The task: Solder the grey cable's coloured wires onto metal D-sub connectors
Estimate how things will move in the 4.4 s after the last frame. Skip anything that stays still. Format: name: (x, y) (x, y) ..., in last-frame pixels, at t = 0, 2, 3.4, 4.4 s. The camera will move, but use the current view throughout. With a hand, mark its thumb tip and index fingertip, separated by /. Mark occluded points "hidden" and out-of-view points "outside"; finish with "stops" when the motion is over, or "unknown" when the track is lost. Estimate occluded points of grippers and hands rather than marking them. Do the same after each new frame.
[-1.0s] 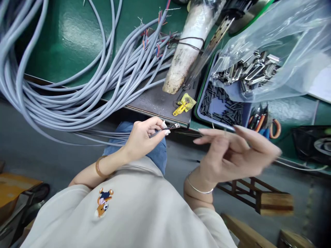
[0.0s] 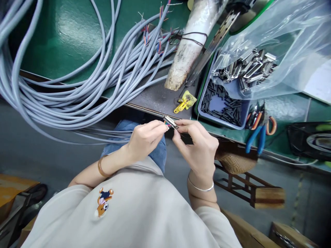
grey cable with D-sub connector: (169, 123) (139, 137) hidden hidden
grey cable with coloured wires: hidden (124, 104) (169, 127) (168, 121)
thin silver solder wire: hidden (229, 113) (205, 87) (201, 93)
left hand: (164, 129)/(168, 134) (128, 103)/(130, 99) (178, 135)/(170, 128) (177, 128)/(167, 123)
right hand: (176, 130)/(176, 134) (217, 156)/(213, 143) (176, 124)/(174, 126) (178, 120)/(174, 121)

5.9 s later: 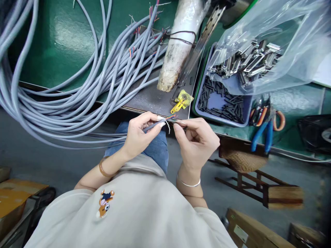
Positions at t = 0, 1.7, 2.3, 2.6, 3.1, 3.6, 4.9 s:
grey cable with coloured wires: (159, 122) (162, 127) (163, 126) (160, 126) (187, 158) (143, 120) (173, 127)
thin silver solder wire: (191, 96) (192, 97) (191, 99) (192, 98) hidden hidden (203, 81)
left hand: (164, 125)/(163, 124) (170, 129)/(164, 128) (175, 130)/(163, 127) (168, 127)/(158, 126) (183, 155)/(185, 164) (152, 119)/(144, 117) (182, 133)/(173, 130)
right hand: (176, 123)/(175, 123) (175, 124)/(174, 127) (176, 125)/(176, 130) (189, 129)/(183, 122) (241, 107)/(247, 109) (241, 73)/(236, 80) (190, 123)/(195, 127)

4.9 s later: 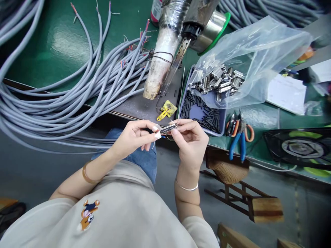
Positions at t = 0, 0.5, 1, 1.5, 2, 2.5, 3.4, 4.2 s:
grey cable with coloured wires: (155, 132) (147, 129) (149, 130) (149, 124) (150, 122) (147, 112) (148, 107) (147, 109)
metal D-sub connector: (168, 128) (159, 124) (161, 127) (168, 124) (169, 122) (159, 114) (162, 111) (158, 112)
thin silver solder wire: (181, 93) (192, 96) (204, 100) (201, 102) (201, 100) (201, 93) (199, 88) (198, 88)
left hand: (163, 137)/(156, 135) (154, 131)/(147, 130) (158, 135)/(147, 132) (158, 128)/(148, 126) (161, 128)/(149, 125) (158, 114)/(146, 118) (157, 111)/(148, 113) (156, 113)/(146, 115)

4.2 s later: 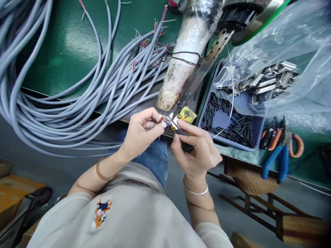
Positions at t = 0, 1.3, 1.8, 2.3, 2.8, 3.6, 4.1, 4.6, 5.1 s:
grey cable with coloured wires: (160, 121) (160, 124) (160, 125) (161, 123) (160, 128) (158, 139) (160, 144) (158, 143) (149, 141)
metal D-sub connector: (173, 123) (174, 123) (173, 121) (175, 120) (174, 125) (168, 142) (166, 141) (168, 143) (163, 143)
thin silver solder wire: (233, 96) (234, 97) (234, 96) (236, 94) (235, 98) (228, 119) (224, 114) (224, 114) (224, 123)
left hand: (171, 126)/(159, 128) (172, 127)/(162, 129) (168, 124)/(164, 127) (172, 122)/(166, 126) (169, 129)/(163, 128) (167, 144)/(160, 139) (170, 157)/(162, 154) (171, 152)/(160, 146) (152, 147)/(148, 146)
right hand: (174, 134)/(176, 140) (174, 132)/(176, 138) (172, 131)/(175, 136) (172, 127)/(175, 133) (173, 134)/(176, 140) (173, 148)/(168, 136) (169, 145)/(163, 136) (167, 147)/(165, 139) (206, 166)/(213, 156)

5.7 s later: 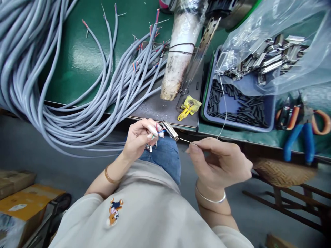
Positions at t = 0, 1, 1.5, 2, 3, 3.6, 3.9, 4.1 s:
grey cable with coloured wires: (156, 131) (162, 130) (167, 135) (154, 130) (158, 128) (159, 129) (165, 132) (165, 133)
metal D-sub connector: (170, 130) (175, 130) (178, 131) (169, 131) (169, 124) (170, 125) (178, 124) (178, 126)
thin silver solder wire: (226, 105) (225, 108) (230, 105) (220, 106) (227, 97) (227, 97) (232, 96) (234, 94)
left hand: (157, 135)/(154, 135) (169, 134)/(159, 132) (170, 137)/(164, 135) (153, 134)/(150, 132) (161, 133)/(157, 133) (162, 133)/(159, 130) (168, 132)/(164, 134) (168, 137)/(165, 135)
right hand: (185, 143)/(187, 144) (182, 140)/(181, 137) (182, 140)/(179, 139) (186, 147)/(190, 148) (175, 134)/(175, 138) (176, 134)/(177, 137) (186, 132)/(188, 135) (187, 131)/(188, 134)

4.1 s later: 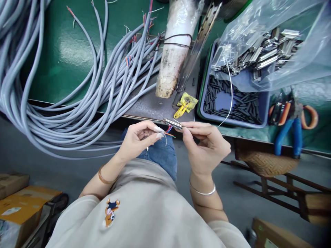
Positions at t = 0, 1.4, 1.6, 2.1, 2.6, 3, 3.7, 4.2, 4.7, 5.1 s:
grey cable with coloured wires: (161, 133) (157, 127) (157, 128) (160, 127) (161, 121) (162, 112) (162, 112) (165, 109) (164, 108) (161, 118)
metal D-sub connector: (174, 125) (170, 126) (170, 126) (170, 127) (170, 117) (172, 110) (173, 108) (173, 107) (174, 106) (173, 109)
thin silver solder wire: (232, 91) (228, 94) (228, 94) (227, 93) (229, 90) (231, 83) (233, 78) (235, 76) (235, 76) (232, 78)
left hand: (164, 137)/(161, 134) (158, 130)/(156, 126) (159, 131)/(157, 126) (170, 130)/(158, 129) (170, 125)/(160, 126) (169, 114)/(163, 117) (170, 112)/(166, 116) (167, 113)/(169, 117) (165, 114)/(169, 116) (168, 119)/(168, 116)
right hand: (183, 130)/(184, 133) (175, 133)/(175, 134) (176, 132)/(176, 135) (176, 133)/(177, 136) (176, 129)/(178, 134) (178, 122)/(181, 127) (179, 119)/(181, 124) (179, 117)/(180, 122) (178, 115)/(180, 121) (178, 120)/(179, 126)

